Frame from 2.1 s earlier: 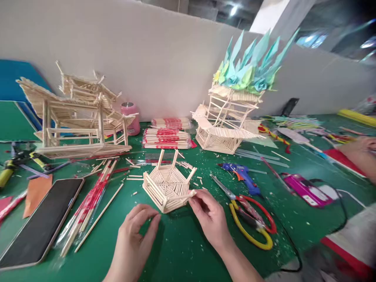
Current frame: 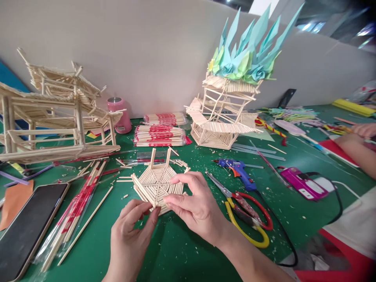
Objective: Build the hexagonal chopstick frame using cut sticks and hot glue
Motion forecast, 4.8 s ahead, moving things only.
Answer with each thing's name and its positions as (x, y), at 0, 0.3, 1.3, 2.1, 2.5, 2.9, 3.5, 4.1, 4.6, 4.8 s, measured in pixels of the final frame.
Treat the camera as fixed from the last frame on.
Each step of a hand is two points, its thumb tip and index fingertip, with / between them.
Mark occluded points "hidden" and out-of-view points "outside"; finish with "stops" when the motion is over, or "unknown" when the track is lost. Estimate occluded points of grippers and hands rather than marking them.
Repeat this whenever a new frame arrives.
left hand: (156, 208)/(156, 212) (157, 213)/(150, 208) (175, 201)/(178, 201) (176, 198)/(181, 201) (168, 205)/(168, 189) (152, 212)/(147, 201) (153, 203)/(157, 197) stops
right hand: (171, 199)/(166, 202) (170, 202)/(163, 193) (184, 200)/(179, 197) (184, 199)/(178, 196) (185, 200)/(178, 195) (191, 203)/(189, 181) (170, 200)/(167, 201) stops

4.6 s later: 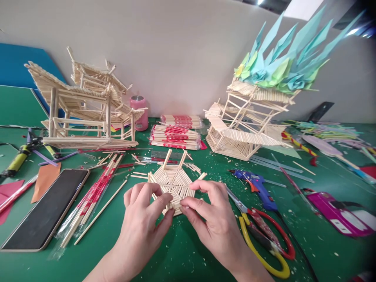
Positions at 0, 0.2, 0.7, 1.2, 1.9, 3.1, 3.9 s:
left hand: (167, 203)/(173, 200) (167, 203)/(171, 201) (166, 203)/(172, 200) (166, 203)/(171, 200) (167, 204)/(171, 202) (199, 204)/(199, 209) (193, 202)/(199, 202)
right hand: (188, 204)/(183, 206) (187, 205)/(183, 205) (189, 203)/(182, 203) (188, 205)/(183, 206) (188, 203)/(182, 205) (199, 204)/(196, 202) (200, 204)/(196, 203)

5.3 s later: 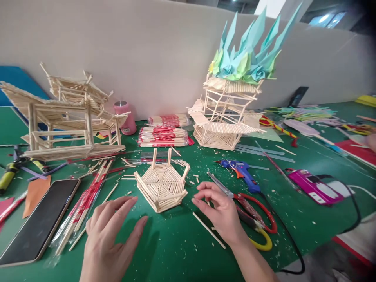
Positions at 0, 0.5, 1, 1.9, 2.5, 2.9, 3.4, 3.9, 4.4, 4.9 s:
left hand: (140, 216)/(138, 199) (158, 200)/(160, 192) (152, 200)/(157, 193) (159, 201)/(163, 191) (174, 194)/(181, 194) (174, 194)/(181, 193) (174, 199)/(178, 188) (172, 196)/(176, 196) (172, 195)/(176, 193) (121, 220)/(116, 223)
right hand: (195, 199)/(195, 201) (205, 192)/(201, 191) (171, 196)/(166, 196) (177, 203)/(182, 176) (180, 195)/(176, 191) (181, 196)/(176, 192) (182, 196)/(176, 191) (181, 196)/(175, 191) (181, 196)/(175, 191) (194, 202)/(194, 186)

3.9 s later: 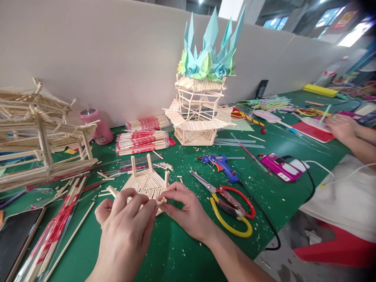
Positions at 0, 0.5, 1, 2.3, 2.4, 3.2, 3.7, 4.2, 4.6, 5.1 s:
small hexagonal chopstick frame: (143, 187) (143, 187) (143, 187) (143, 187) (143, 187) (145, 190) (143, 189) (144, 191) (143, 193) (142, 195)
left hand: (150, 206)/(155, 206) (151, 206)/(155, 202) (88, 251)/(81, 258) (108, 279)/outside (117, 263)/(120, 261) (130, 201)/(134, 208) (128, 195)/(134, 200) (133, 198)/(139, 200) (132, 199)/(132, 209) (145, 215)/(151, 201)
right hand: (160, 205)/(154, 200) (160, 205)/(154, 200) (175, 207)/(174, 190) unknown

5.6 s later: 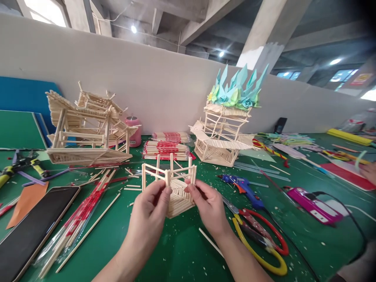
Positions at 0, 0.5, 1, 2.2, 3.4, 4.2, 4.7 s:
left hand: (173, 187)/(173, 194) (165, 186)/(163, 190) (171, 188)/(178, 171) (173, 186)/(182, 171) (162, 191)/(158, 173) (174, 180)/(184, 178) (169, 184)/(166, 164)
right hand: (190, 185)/(184, 187) (185, 184)/(182, 194) (187, 183)/(183, 196) (186, 185)/(184, 199) stops

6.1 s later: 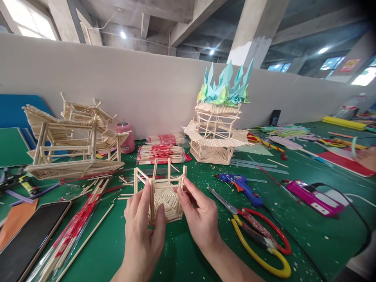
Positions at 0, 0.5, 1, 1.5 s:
left hand: (158, 204)/(154, 180) (158, 204)/(155, 182) (158, 205)/(154, 181) (152, 196)/(142, 179)
right hand: (180, 193)/(180, 176) (180, 194)/(179, 177) (180, 194)/(179, 177) (190, 194)/(189, 176)

